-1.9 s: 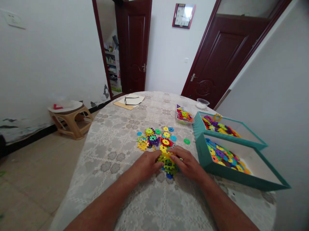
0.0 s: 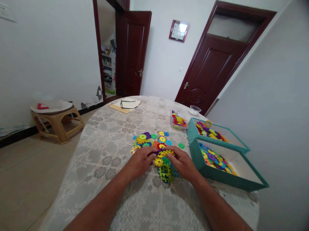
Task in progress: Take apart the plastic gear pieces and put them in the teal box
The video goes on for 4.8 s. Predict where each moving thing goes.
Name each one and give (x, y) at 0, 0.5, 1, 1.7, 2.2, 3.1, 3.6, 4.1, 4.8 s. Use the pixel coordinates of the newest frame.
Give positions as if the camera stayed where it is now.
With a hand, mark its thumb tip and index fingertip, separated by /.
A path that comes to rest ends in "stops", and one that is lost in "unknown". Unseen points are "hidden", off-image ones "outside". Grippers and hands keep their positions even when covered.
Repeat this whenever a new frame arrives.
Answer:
bunch of yellow toothed pieces: (165, 154) (176, 127) (179, 121) stops
lime green square frame pieces: (166, 173) (166, 173) (166, 173) (166, 173) (163, 161) (163, 158) (161, 159) (163, 161) (160, 162)
teal square frame piece: (176, 170) (176, 170) (176, 170) (176, 170) (169, 162) (170, 157) (166, 160) (171, 161) (165, 162)
left hand: (155, 154)/(160, 154) (153, 152)/(155, 151) (148, 150)/(152, 150) (157, 168)/(158, 161) (160, 166)/(161, 162) (156, 156)/(157, 156) (165, 163)/(160, 162) (165, 159)/(162, 160) (164, 157)/(162, 158)
right hand: (168, 155)/(164, 150) (175, 129)/(176, 131) (182, 128)/(179, 125) (183, 178)/(178, 165) (171, 161)/(168, 157) (173, 156)/(170, 156) (167, 163)/(164, 161) (173, 154)/(172, 158) (166, 160)/(162, 156)

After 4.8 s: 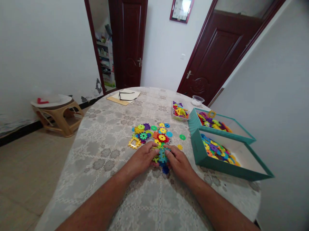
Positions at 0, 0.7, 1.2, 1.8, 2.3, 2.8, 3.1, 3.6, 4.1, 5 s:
lime green square frame pieces: (157, 154) (191, 133) (212, 119) (207, 119) stops
teal square frame piece: (163, 154) (189, 139) (209, 119) stops
yellow square frame piece: (135, 143) (135, 143) (135, 142) (136, 144) (137, 144) (139, 149) (141, 152) (133, 145) (139, 148) (143, 158)
light blue square piece: hidden (164, 150) (164, 150) (164, 150) (165, 150) (167, 147) (147, 157) (136, 150) (142, 154) (147, 164)
pale gray toothed piece: hidden hidden (149, 143) (149, 143) (149, 143) (149, 143) (149, 143) hidden hidden (156, 157)
left hand: (162, 149)/(160, 150) (150, 140)/(149, 138) (133, 142)/(135, 136) (133, 150)/(136, 143) (133, 147)/(139, 138) (136, 147)/(141, 145) (141, 148)/(143, 150) (132, 148)/(138, 145) (137, 151)/(144, 148) (141, 161)/(151, 159)
right hand: (165, 151)/(161, 148) (191, 137)/(190, 137) (212, 121)/(210, 116) (166, 150)/(163, 142) (170, 157)/(164, 146) (172, 146)/(166, 141) (153, 155)/(150, 154) (149, 159)/(145, 154) (160, 149)/(158, 148) (160, 151)/(159, 149)

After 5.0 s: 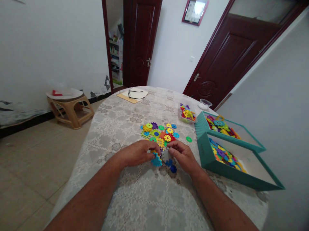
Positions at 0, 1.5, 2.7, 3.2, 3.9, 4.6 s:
purple square piece: hidden (163, 148) (151, 143) (155, 147) (157, 152) (156, 150)
left hand: (151, 157)/(160, 156) (157, 153)/(160, 144) (148, 143)/(150, 143) (151, 147)/(152, 149) (151, 152)/(153, 153) (152, 152)/(153, 153)
right hand: (169, 149)/(168, 147) (210, 127)/(205, 124) (176, 145)/(176, 141) (176, 144)/(175, 144) (164, 151)/(161, 153) (172, 143)/(169, 143)

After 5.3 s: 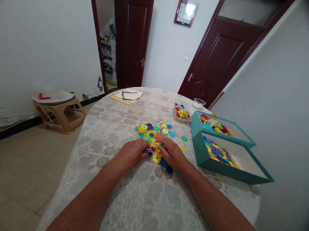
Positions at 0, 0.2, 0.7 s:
right hand: (159, 148)/(155, 143) (158, 150)/(157, 146) (164, 150)/(163, 145)

